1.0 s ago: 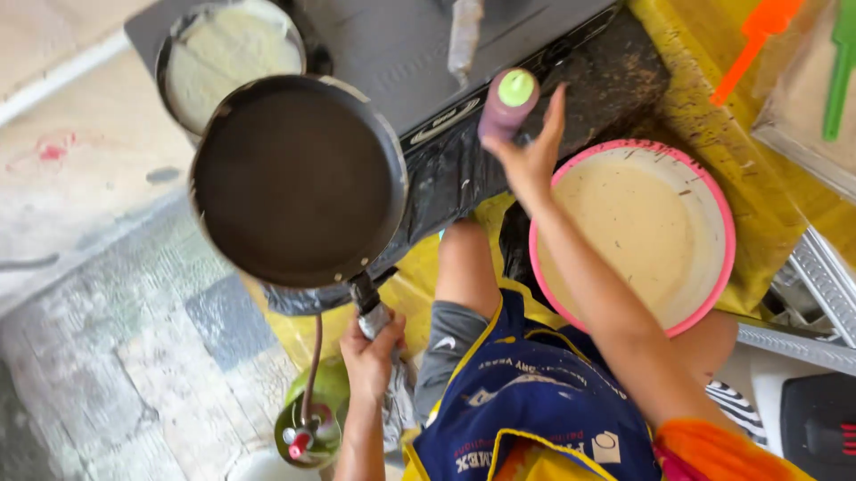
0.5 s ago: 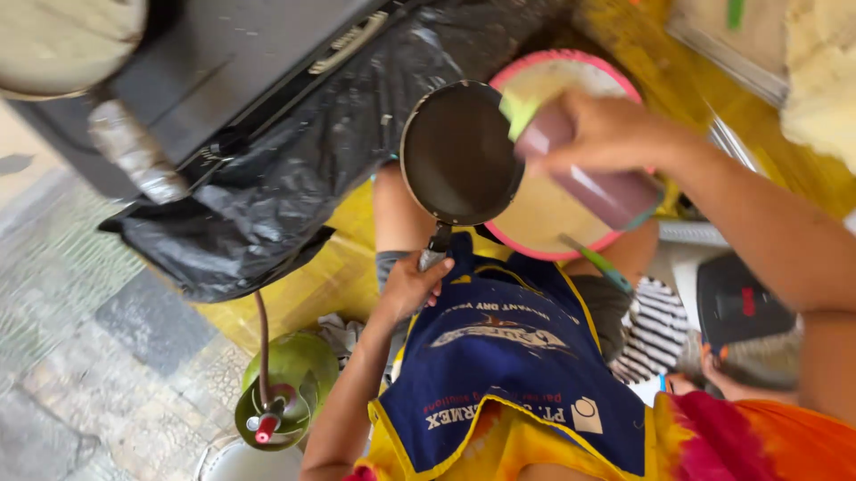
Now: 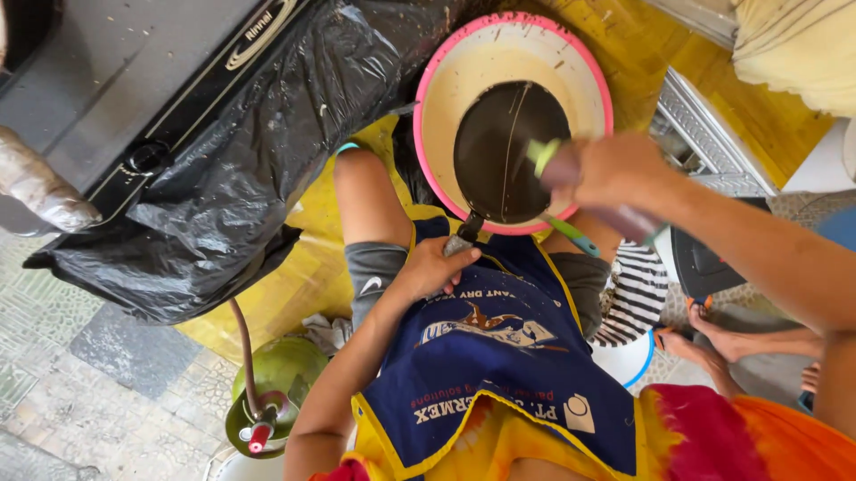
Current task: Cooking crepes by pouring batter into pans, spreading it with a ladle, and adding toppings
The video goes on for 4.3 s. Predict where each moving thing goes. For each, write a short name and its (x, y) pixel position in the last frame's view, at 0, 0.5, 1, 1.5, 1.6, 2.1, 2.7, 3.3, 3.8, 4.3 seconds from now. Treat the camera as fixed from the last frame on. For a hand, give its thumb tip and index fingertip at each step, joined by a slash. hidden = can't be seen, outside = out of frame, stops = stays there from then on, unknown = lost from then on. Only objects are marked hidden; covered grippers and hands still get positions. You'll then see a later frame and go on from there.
black frying pan: (512, 152) (458, 126) (207, 122) (428, 128) (462, 136) (543, 162) (470, 128) (499, 116) (492, 73) (491, 73)
squeeze bottle with green cap: (602, 191) (581, 92) outside stops
ladle with green handle: (554, 223) (554, 223) (554, 223) (554, 223) (554, 223) (554, 223) (552, 210) (615, 180) (601, 118) (603, 131)
left hand: (479, 256)/(466, 266) (434, 254)/(417, 273) (331, 278)/(331, 295) (417, 289)/(405, 300) (437, 289)/(422, 297) (478, 283)/(460, 289) (438, 231)/(415, 248) (439, 195)/(407, 200) (452, 162)/(443, 185) (477, 204)/(475, 216)
right hand: (553, 216)/(583, 177) (548, 81)/(578, 50) (328, 24)/outside (558, 73)/(563, 71) (639, 105)/(632, 103) (719, 213)/(721, 210) (568, 225)/(570, 231) (691, 224)/(684, 198) (668, 187)/(666, 158) (681, 204)/(673, 175)

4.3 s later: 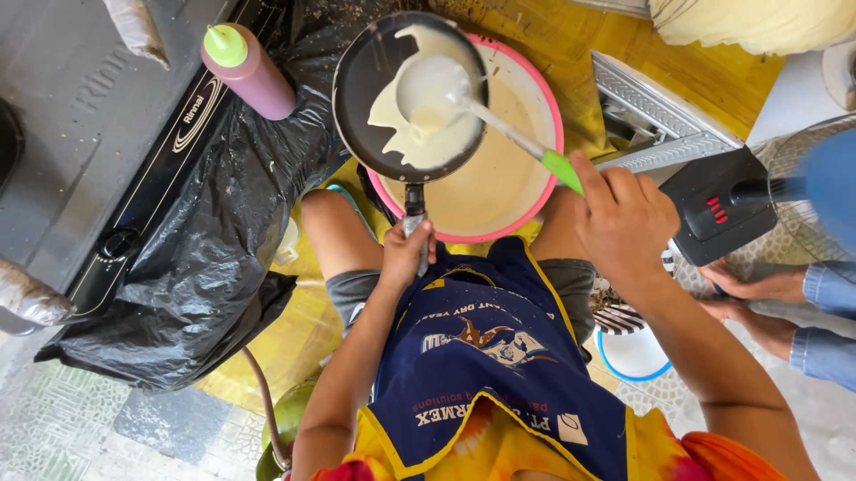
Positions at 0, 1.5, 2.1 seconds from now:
black frying pan: (409, 98) (438, 126) (471, 140)
ladle with green handle: (506, 130) (564, 155) (531, 196)
left hand: (428, 219)/(431, 231) (413, 222)/(393, 234) (385, 215)/(377, 226)
right hand: (595, 180)/(576, 156) (612, 209)/(618, 186) (571, 234)/(565, 209)

